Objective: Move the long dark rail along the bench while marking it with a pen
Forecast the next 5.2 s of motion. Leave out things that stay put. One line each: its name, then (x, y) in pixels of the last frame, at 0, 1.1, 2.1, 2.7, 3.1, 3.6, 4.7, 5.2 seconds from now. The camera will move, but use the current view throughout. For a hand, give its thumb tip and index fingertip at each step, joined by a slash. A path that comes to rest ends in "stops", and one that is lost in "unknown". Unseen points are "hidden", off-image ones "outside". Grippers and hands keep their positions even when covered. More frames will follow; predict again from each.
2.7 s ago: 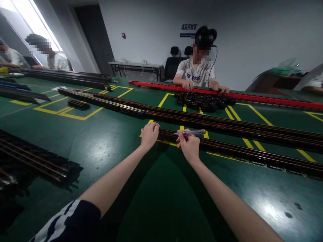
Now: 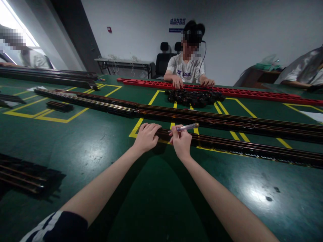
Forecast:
long dark rail with copper strips: (233, 146) (233, 146) (231, 145) (225, 144) (225, 144) (224, 144) (224, 144) (220, 144)

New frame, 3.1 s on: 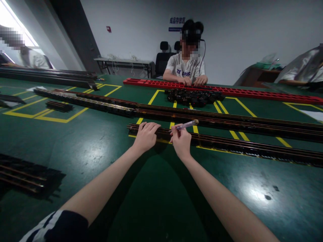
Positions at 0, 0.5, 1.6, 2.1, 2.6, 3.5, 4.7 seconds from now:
long dark rail with copper strips: (224, 143) (224, 143) (223, 143) (220, 143) (217, 143) (214, 142) (214, 142)
left hand: (153, 133)/(161, 127) (161, 136)/(161, 129) (160, 134)/(161, 128) (156, 134)/(162, 128) (154, 134)/(161, 127) (151, 131)/(158, 127) (160, 134)/(161, 129)

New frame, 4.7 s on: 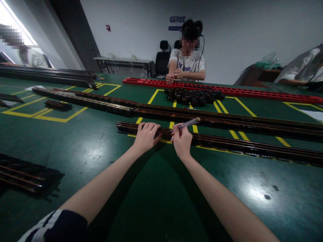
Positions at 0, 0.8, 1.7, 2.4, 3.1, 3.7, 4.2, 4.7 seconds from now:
long dark rail with copper strips: (214, 142) (212, 141) (210, 141) stops
left hand: (160, 133)/(161, 128) (157, 133)/(161, 127) (155, 133)/(161, 127) (152, 131)/(159, 127) (160, 136)/(162, 127) stops

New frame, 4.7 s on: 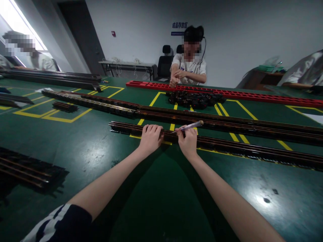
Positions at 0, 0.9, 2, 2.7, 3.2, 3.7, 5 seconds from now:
long dark rail with copper strips: (207, 143) (205, 143) (202, 142) (202, 142) (202, 142) (202, 143) (196, 142)

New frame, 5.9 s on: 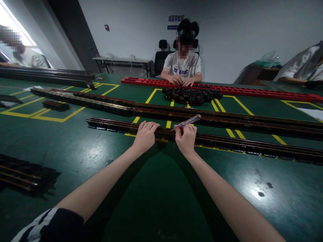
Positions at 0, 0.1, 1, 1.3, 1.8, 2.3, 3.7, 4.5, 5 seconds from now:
long dark rail with copper strips: (192, 138) (192, 138) (192, 138) (192, 138) (190, 138) (188, 137) (186, 137) stops
left hand: (151, 132)/(160, 126) (153, 133)/(161, 126) (162, 134)/(160, 127) (161, 134)/(161, 128) (158, 134)/(162, 126) (155, 133)/(161, 126) (153, 132)/(160, 126) (152, 131)/(159, 127) (156, 133)/(162, 127)

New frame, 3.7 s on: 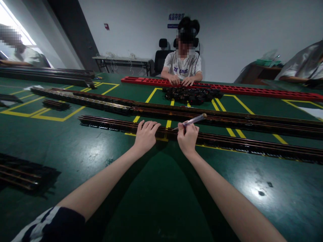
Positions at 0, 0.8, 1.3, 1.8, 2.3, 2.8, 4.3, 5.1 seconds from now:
long dark rail with copper strips: (186, 136) (185, 137) (185, 136) (185, 136) (184, 136) (183, 136) (179, 136) (179, 136)
left hand: (153, 131)/(160, 125) (153, 131)/(159, 126) (157, 133)/(163, 126) (161, 133)/(162, 127) (160, 132)/(161, 126) (159, 132)/(163, 126) (153, 132)/(161, 126) (153, 132)/(161, 126)

